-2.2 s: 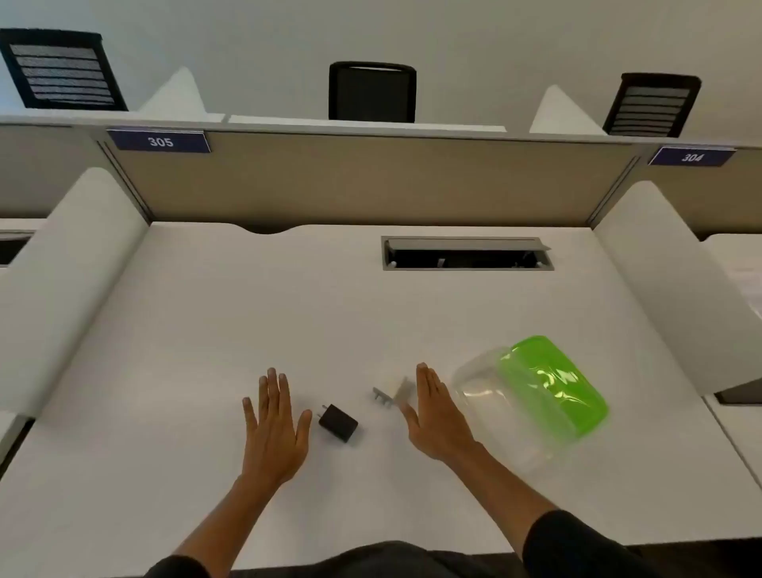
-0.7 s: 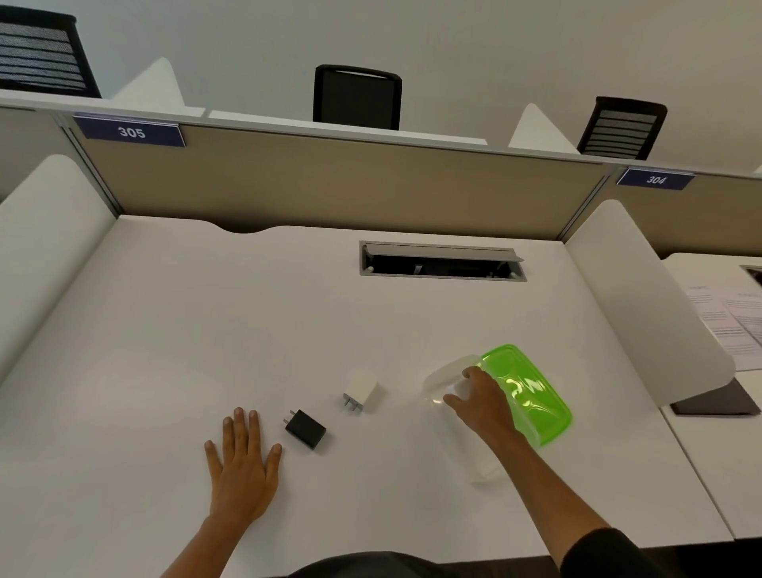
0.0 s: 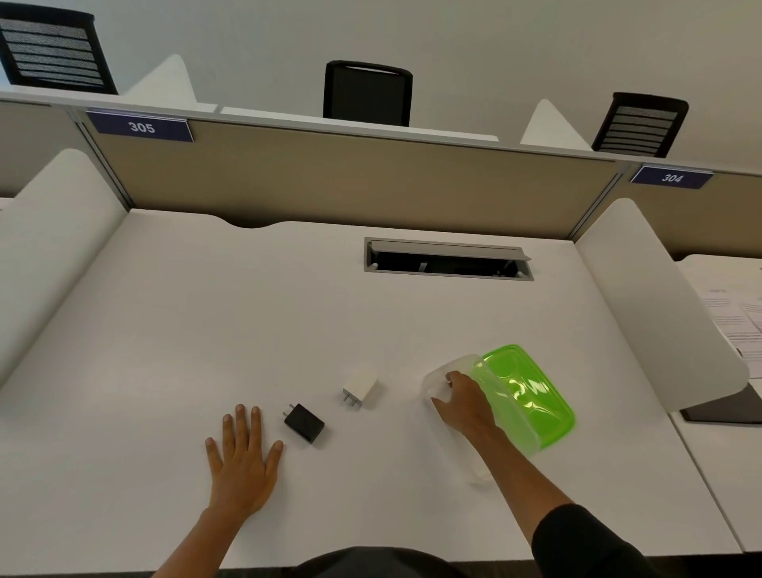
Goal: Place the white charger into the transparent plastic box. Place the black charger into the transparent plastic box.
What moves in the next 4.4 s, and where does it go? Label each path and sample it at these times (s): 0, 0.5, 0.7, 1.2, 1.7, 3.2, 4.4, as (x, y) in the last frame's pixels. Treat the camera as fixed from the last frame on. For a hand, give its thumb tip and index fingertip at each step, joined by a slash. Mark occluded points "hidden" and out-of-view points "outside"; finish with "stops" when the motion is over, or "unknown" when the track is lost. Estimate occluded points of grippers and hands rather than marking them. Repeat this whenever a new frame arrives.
large white charger: (361, 384) (361, 384) (358, 392) (357, 387) (454, 361) (471, 409) (480, 415)
right hand: (431, 395)/(449, 382) (391, 378)/(382, 355) (377, 400)/(352, 371) (369, 390)/(361, 375) (449, 381)/(454, 352) (487, 408)/(467, 389) (312, 425)/(320, 410)

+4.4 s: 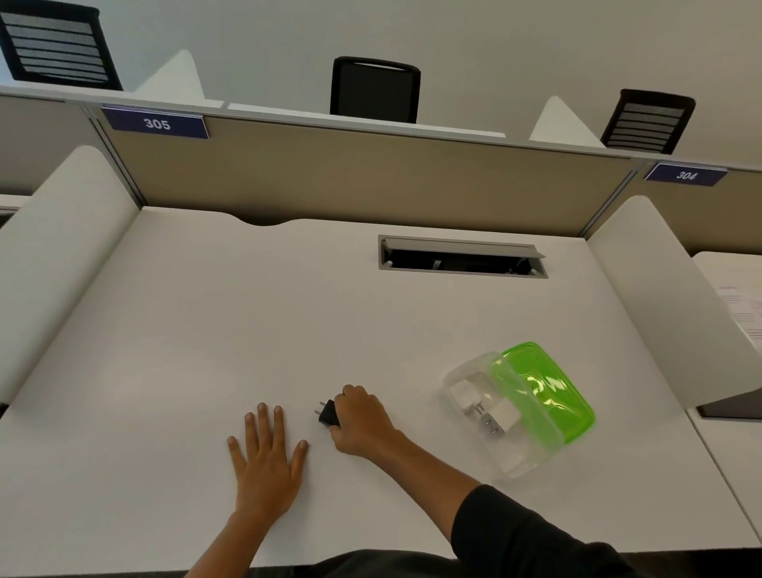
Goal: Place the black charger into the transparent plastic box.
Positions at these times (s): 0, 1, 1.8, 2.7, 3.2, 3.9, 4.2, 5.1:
black charger: (332, 414) (502, 430) (507, 451) (475, 430) stops
transparent plastic box: (501, 415) (501, 415) (501, 415) (501, 415) (510, 418) (440, 395) (413, 393) (403, 397)
left hand: (301, 443)/(272, 410) (301, 443)/(272, 411) (301, 442)/(271, 411) (416, 396)/(401, 373) (453, 386)/(444, 367) (390, 402)/(377, 389) (371, 411)/(353, 401) (355, 410)/(343, 401)
right hand: (337, 423)/(344, 408) (492, 443)/(505, 433) (501, 457)/(503, 446) (527, 430)/(537, 410) (541, 441)/(552, 439) (485, 391)/(493, 378) (458, 372)/(465, 352) (506, 413)/(506, 387)

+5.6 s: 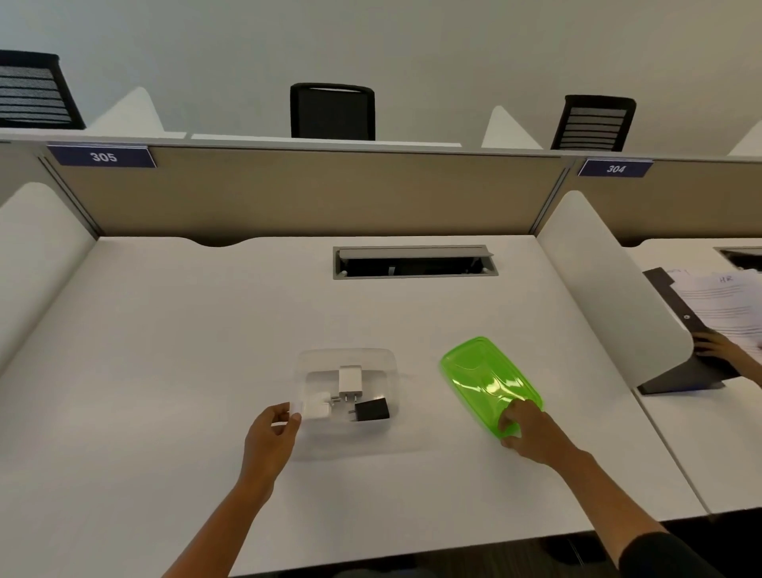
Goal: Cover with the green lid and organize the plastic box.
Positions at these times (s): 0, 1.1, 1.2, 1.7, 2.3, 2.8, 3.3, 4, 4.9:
green plastic lid: (491, 385) (392, 321) (374, 331) (348, 380) stops
left hand: (295, 415)/(289, 406) (320, 364)/(304, 334) (314, 366)/(303, 333) (292, 398)/(286, 373) (294, 398)/(291, 378) (297, 363)/(300, 356) (300, 355)/(302, 358) (297, 374)/(294, 372) (301, 408)/(293, 408)
right hand: (505, 446)/(505, 429) (449, 281)/(445, 278) (428, 289)/(424, 289) (388, 352)/(396, 346) (385, 359)/(394, 354) (393, 353)/(390, 354) (391, 354)/(392, 359) (392, 368)/(392, 372) (388, 410)/(399, 411)

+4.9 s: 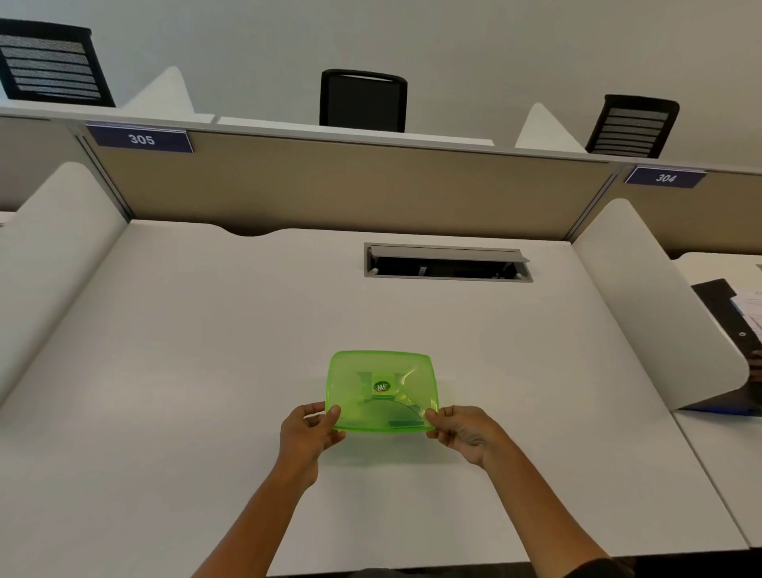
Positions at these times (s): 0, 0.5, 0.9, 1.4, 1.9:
transparent plastic box: (382, 406) (381, 405) (382, 401) (384, 339) (385, 307)
green plastic lid: (382, 390) (381, 389) (382, 386) (386, 321) (386, 287)
left hand: (336, 411)/(327, 410) (336, 410)/(326, 410) (337, 409)/(327, 406) (345, 344)/(338, 341) (347, 315)/(343, 306)
right hand: (425, 418)/(436, 420) (425, 421)/(435, 420) (425, 415)/(435, 407) (425, 344)/(433, 339) (428, 320)/(430, 307)

